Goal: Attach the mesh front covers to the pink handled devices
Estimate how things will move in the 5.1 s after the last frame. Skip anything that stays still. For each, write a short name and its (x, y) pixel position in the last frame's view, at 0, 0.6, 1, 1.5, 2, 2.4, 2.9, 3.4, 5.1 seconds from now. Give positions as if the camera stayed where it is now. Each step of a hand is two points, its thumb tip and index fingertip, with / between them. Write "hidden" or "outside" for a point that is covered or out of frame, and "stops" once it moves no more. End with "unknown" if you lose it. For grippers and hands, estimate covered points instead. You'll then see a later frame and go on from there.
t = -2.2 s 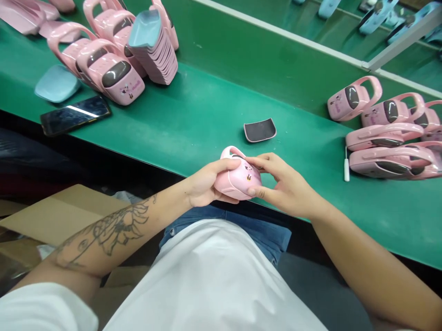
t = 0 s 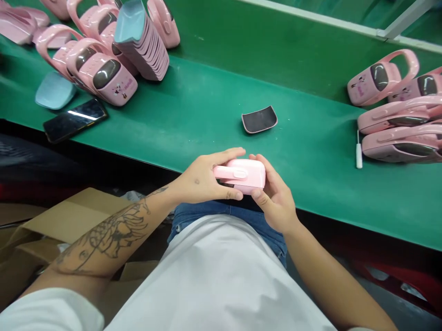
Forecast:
pink handled device: (240, 176) (244, 173) (243, 174) (242, 164) (271, 167) (267, 166) (242, 176) (334, 71) (360, 55)
pink handled device: (164, 23) (164, 23) (164, 23) (164, 23) (164, 23) (164, 23) (164, 23) (164, 23) (183, 8)
pink mesh cover with black lining: (260, 120) (260, 120) (260, 120) (260, 120) (260, 120) (260, 120) (260, 120) (256, 117) (305, 102)
left hand: (244, 199)/(246, 153) (247, 196)/(248, 159) (246, 199)/(253, 162) (245, 191)/(255, 153) (259, 188)/(257, 153) (229, 148)/(253, 152) (214, 133)/(247, 154) (254, 132)/(256, 126) outside
right hand: (252, 188)/(256, 157) (250, 190)/(253, 156) (251, 190)/(250, 156) (252, 183)/(253, 154) (297, 175)/(288, 156) (303, 173)/(272, 156) (242, 199)/(260, 166) (332, 74)/(342, 79) (329, 93)/(290, 90)

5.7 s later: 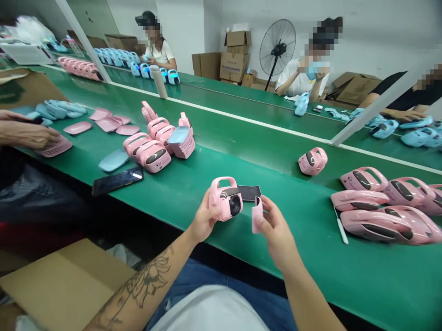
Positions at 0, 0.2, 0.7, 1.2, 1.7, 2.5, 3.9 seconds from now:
pink handled device: (226, 200) (230, 211) (231, 220) (230, 220) (233, 223) (231, 218) (237, 230)
pink mesh cover with black lining: (258, 215) (241, 224) (238, 231) (234, 233) (236, 235) (234, 229) (239, 244)
left hand: (222, 206)/(222, 186) (228, 225)/(225, 195) (233, 241)/(228, 207) (230, 225)/(229, 208) (235, 222)/(237, 212) (228, 212)/(234, 211) (237, 252)/(236, 222)
right hand: (257, 214)/(259, 197) (237, 225)/(250, 202) (228, 245)/(245, 208) (239, 247)/(234, 224) (242, 244)/(234, 224) (239, 245)/(239, 219) (240, 257)/(245, 214)

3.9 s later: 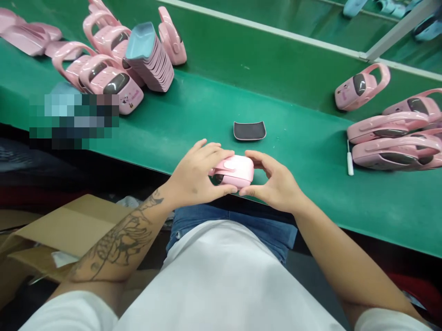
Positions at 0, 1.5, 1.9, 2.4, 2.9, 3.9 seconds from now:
pink handled device: (233, 171) (243, 168) (233, 165) (265, 176) (273, 170) (323, 66)
left hand: (234, 190)/(232, 160) (235, 194)/(239, 158) (232, 193)/(233, 150) (250, 195)/(261, 162) (257, 194)/(262, 161) (242, 140)/(243, 141)
right hand: (237, 195)/(243, 152) (245, 193)/(249, 157) (244, 185)/(247, 150) (262, 194)/(276, 159) (262, 191)/(274, 164) (307, 71)/(329, 69)

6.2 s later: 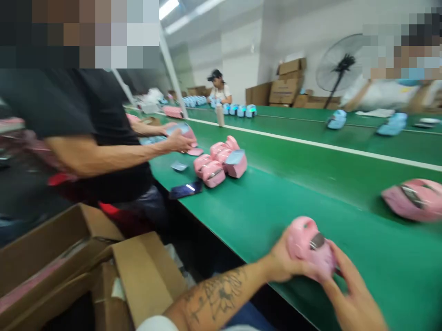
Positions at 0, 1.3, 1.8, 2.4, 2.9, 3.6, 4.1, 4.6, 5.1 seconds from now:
pink handled device: (309, 246) (302, 258) (268, 266) (272, 263) (274, 271) (282, 272) (286, 265) (288, 254) (286, 249)
pink mesh cover with black lining: (323, 262) (312, 275) (280, 283) (281, 277) (285, 288) (290, 288) (290, 279) (296, 265) (296, 262)
left hand: (324, 274)/(312, 221) (316, 289)/(303, 234) (277, 295)/(269, 240) (283, 287)/(272, 239) (291, 302)/(276, 246) (289, 283)/(289, 250) (295, 268)/(296, 251) (282, 246)/(293, 246) (280, 246)/(290, 240)
right hand: (316, 269)/(324, 245) (305, 288)/(318, 257) (272, 305)/(284, 264) (274, 297)/(287, 259) (281, 312)/(292, 270) (288, 318)/(289, 278) (277, 303)/(286, 267) (315, 273)/(286, 262) (308, 267)/(291, 256)

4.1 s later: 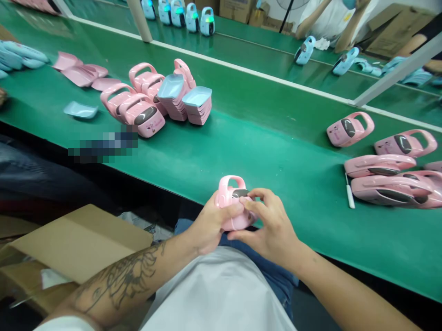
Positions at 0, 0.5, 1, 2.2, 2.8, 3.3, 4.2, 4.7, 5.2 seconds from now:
pink handled device: (234, 203) (234, 191) (234, 187) (249, 202) (252, 197) (269, 202) (279, 207) (308, 124) (314, 121)
pink mesh cover with black lining: (238, 214) (242, 199) (241, 196) hidden hidden hidden hidden hidden hidden
left hand: (243, 203)/(244, 187) (230, 187)/(241, 184) (229, 187)/(239, 179) (258, 224)/(262, 188) (259, 221)/(255, 191) (262, 221)/(264, 189) (267, 223)/(276, 184) (192, 119)/(190, 100) (187, 129)/(180, 121)
right hand: (228, 235)/(235, 203) (259, 201)/(236, 199) (253, 198)/(240, 193) (265, 222)/(267, 188) (279, 182)/(256, 187) (311, 203)/(288, 192) (278, 213)/(289, 193) (297, 119)/(317, 119) (285, 111)/(289, 103)

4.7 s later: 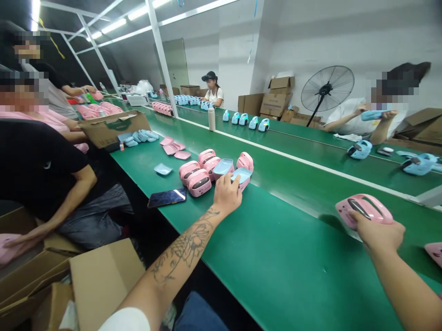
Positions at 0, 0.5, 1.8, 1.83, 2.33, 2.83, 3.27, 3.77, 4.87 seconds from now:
pink handled device: (364, 214) (371, 218) (394, 229) stops
short stack of pink mesh covers: (240, 181) (239, 183) (303, 262) (307, 264) (314, 267) stops
light blue cover: (240, 175) (240, 176) (312, 260) (316, 263) (323, 264) (320, 252) (176, 194) (154, 185) (159, 184)
left hand: (239, 191)/(241, 177) (232, 195)/(228, 187) (321, 312)/(306, 285) (322, 314)/(308, 289) (309, 243)/(307, 237) (292, 228)/(293, 229) (170, 201)/(167, 193) (161, 183)/(153, 179) (297, 266)/(303, 246)
right hand: (347, 209)/(376, 215) (330, 203)/(334, 193) (319, 242)/(309, 254) (320, 243)/(311, 255) (330, 239)/(310, 237) (329, 245)/(316, 239) (325, 245)/(315, 241) (338, 274)/(335, 272) (342, 265)/(345, 258)

